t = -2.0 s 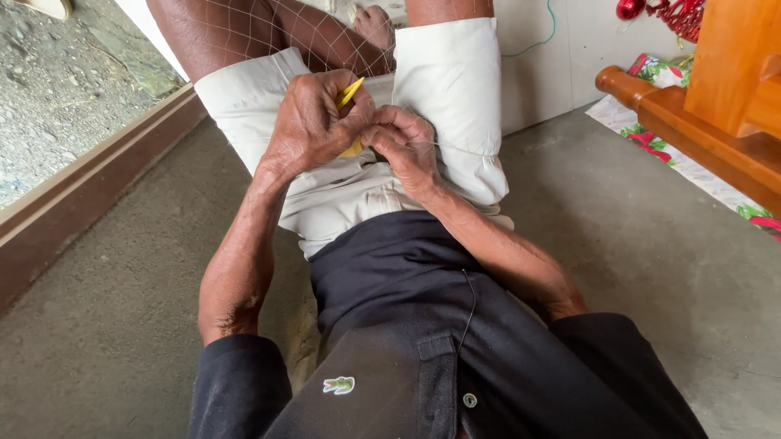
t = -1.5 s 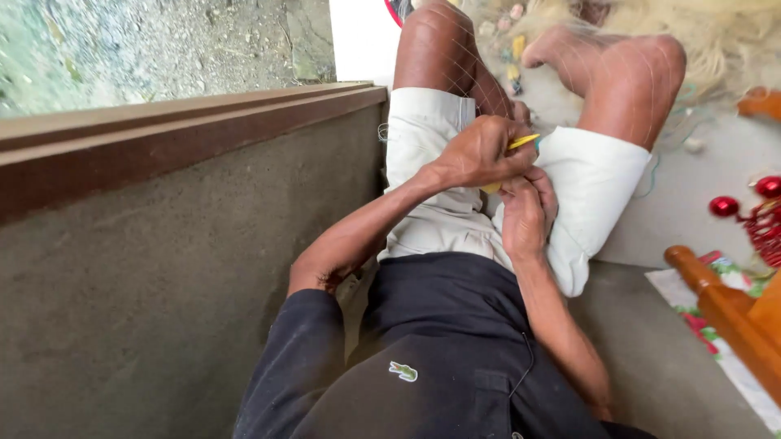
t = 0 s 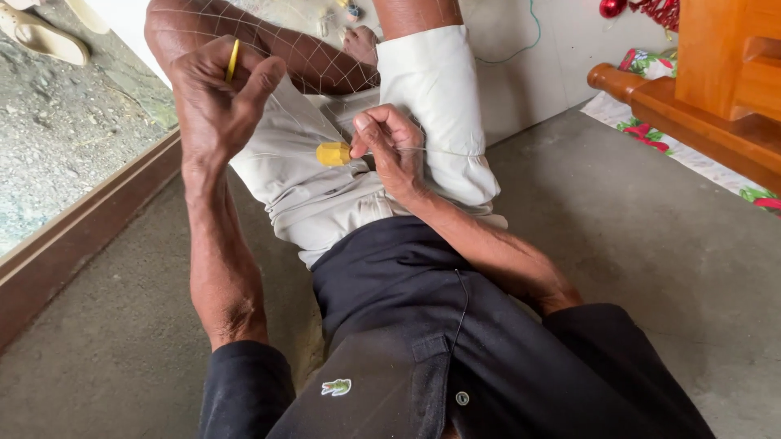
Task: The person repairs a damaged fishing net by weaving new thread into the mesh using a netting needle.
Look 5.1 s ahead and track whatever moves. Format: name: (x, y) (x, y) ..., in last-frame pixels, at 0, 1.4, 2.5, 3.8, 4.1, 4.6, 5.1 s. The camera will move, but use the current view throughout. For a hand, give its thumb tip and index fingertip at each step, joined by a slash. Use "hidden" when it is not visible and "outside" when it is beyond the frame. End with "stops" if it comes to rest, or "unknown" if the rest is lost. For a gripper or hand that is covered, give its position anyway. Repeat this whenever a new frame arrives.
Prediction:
yellow netting needle: (232, 63) (244, 77) (302, 207) (607, 193) (612, 189) (355, 72) (291, 64)
yellow net float: (333, 154) (345, 156) (347, 145) stops
fishing net: (305, 61) (314, 73) (310, 66) (312, 73) (311, 74) (357, 79) (344, 66)
left hand: (279, 67)/(263, 86) (289, 69)/(273, 94) (283, 217)/(280, 199) (613, 213)/(617, 214) (619, 202)/(614, 215) (350, 86)/(367, 73) (330, 69)/(341, 66)
right hand: (360, 126)/(356, 128) (357, 118)/(354, 114) (345, 143)/(371, 118) (393, 131)/(372, 116) (389, 120)/(369, 128) (377, 129)/(371, 129) (380, 128)/(374, 134)

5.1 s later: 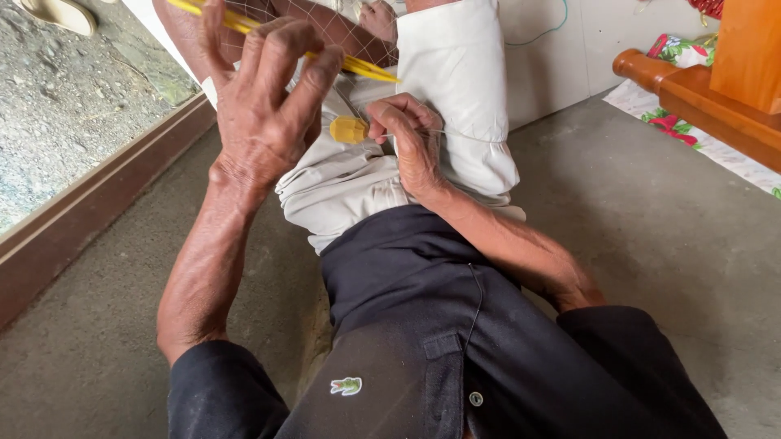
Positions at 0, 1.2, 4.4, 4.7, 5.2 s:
yellow netting needle: (283, 39) (321, 46) hidden (245, 80) (262, 16)
fishing net: (342, 43) (354, 51) (316, 39) (326, 31) (359, 44)
right hand: (379, 112)/(373, 118) (376, 113)/(369, 115) (376, 97)/(370, 87) stops

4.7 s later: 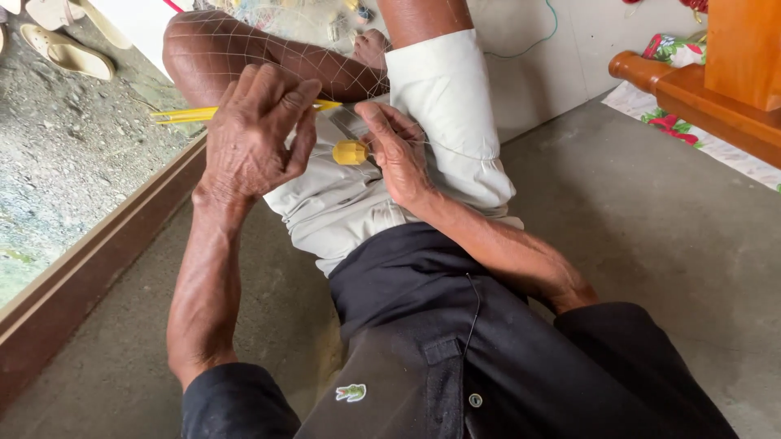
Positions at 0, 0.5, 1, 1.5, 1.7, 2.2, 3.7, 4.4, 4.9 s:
yellow netting needle: (244, 111) (257, 54) (273, 61) (332, 96) (364, 243) (223, 352) (321, 93) (356, 124) (278, 227)
yellow net float: (350, 152) (346, 151) (344, 138) (346, 152) (347, 156) (357, 148) (346, 158) (346, 164) (345, 168)
fishing net: (317, 61) (348, 71) (330, 59) (298, 71) (295, 83) (306, 88) (320, 102) (292, 85) (301, 109)
left hand: (307, 98)/(312, 80) (325, 87)/(319, 90) (330, 98)/(352, 93) (363, 157)/(374, 154) (388, 273)/(379, 280) (301, 276)/(304, 264) (318, 107)/(338, 95) (389, 161)/(397, 148) (288, 233)/(287, 209)
right hand: (370, 118)/(361, 109) (373, 119)/(363, 112) (393, 101)/(373, 79) (396, 96)/(364, 87) (393, 103)/(360, 96) (390, 107)/(375, 92) (381, 109)/(370, 120) (388, 117)/(363, 98) (387, 117)/(369, 115)

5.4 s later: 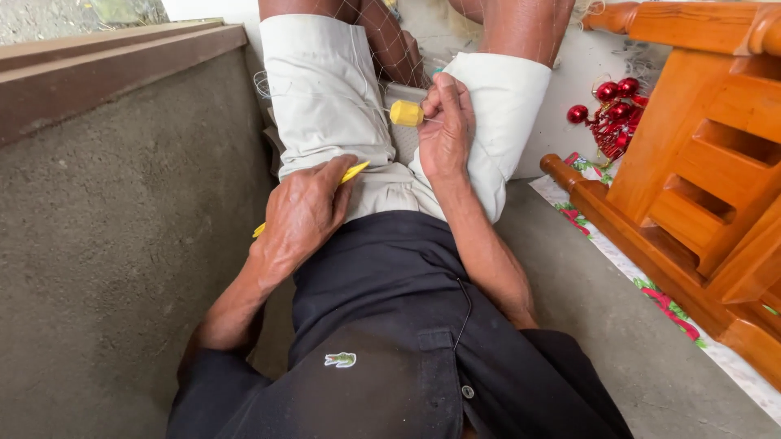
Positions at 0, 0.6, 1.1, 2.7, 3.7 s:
yellow netting needle: (312, 199) (339, 239) (331, 128) hidden (410, 35)
fishing net: (390, 46) (387, 45) (388, 47) (419, 56) (370, 2)
left hand: (344, 187)/(351, 161) (348, 238)/(372, 213) (369, 151)/(384, 147) unknown
right hand: (447, 83)/(440, 78) (471, 88)/(447, 75) (460, 77)/(432, 65) (464, 79)/(444, 79) (461, 80)/(449, 87)

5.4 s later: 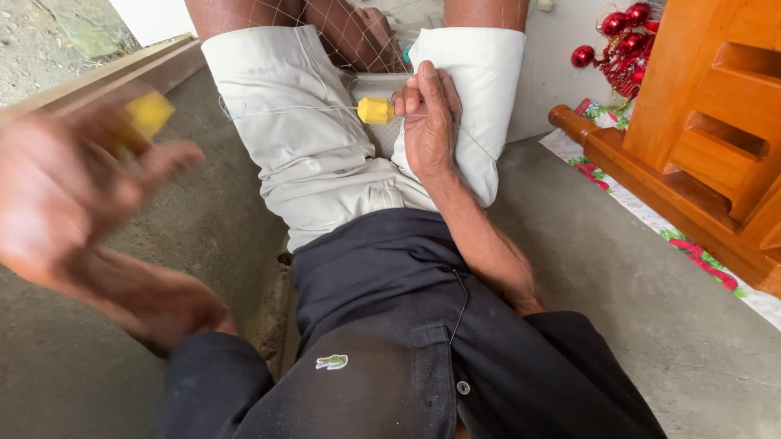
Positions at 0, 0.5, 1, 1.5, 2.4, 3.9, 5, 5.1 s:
yellow netting needle: (142, 119) (380, 283) (372, 216) (302, 231) (372, 98) (324, 46) (325, 125) (325, 121)
yellow net float: (376, 111) (380, 123) (372, 120) (384, 114) (396, 119) (381, 122) (388, 131) (390, 131)
fishing net: (360, 39) (350, 52) (349, 41) (346, 36) (383, 21) (374, 40) (368, 27) (369, 26)
left hand: (180, 154)/(142, 135) (418, 278)/(430, 266) (380, 211)/(402, 193) (338, 243)/(350, 222) (416, 71)/(413, 55) outside (379, 88)/(386, 53) (379, 87)/(388, 56)
right hand: (431, 72)/(414, 85) (412, 76)/(405, 88) (390, 105)/(393, 69) (427, 89)/(405, 58) (407, 93)/(396, 83) (438, 86)/(398, 93) (434, 96)/(394, 105) (432, 97)/(397, 105)

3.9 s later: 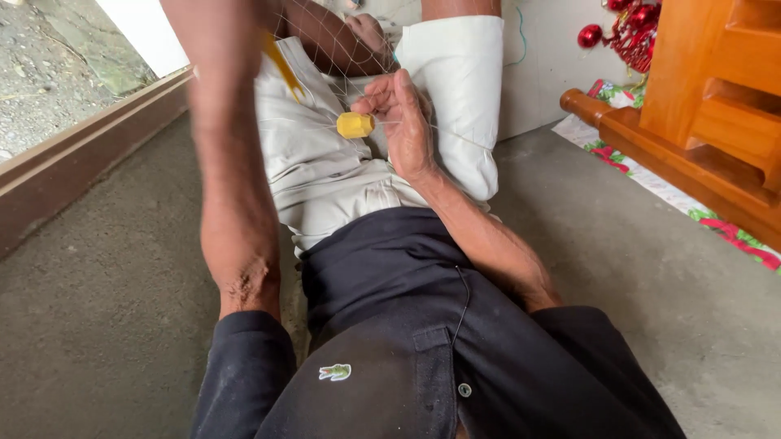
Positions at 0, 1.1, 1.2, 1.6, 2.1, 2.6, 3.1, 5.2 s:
yellow netting needle: (278, 61) (292, 135) (294, 131) (334, 93) (313, 118) (296, 141) (322, 165) (472, 27)
fishing net: (336, 46) (327, 35) (328, 34) (307, 30) (344, 41) (333, 37) (337, 31) (301, 36)
left hand: outside (342, 92)/(340, 58) (343, 91)/(344, 60) (387, 71)/(385, 56) (296, 8)/outside (335, 159)/(313, 128) (370, 150)/(374, 138) (429, 2)/(410, 40)
right hand: (404, 81)/(370, 93) (403, 91)/(368, 106) (401, 92)/(371, 105) (408, 84)/(375, 89) (420, 79)/(370, 78) (392, 105)/(373, 77) (375, 92)/(368, 89) (382, 105)/(373, 103)

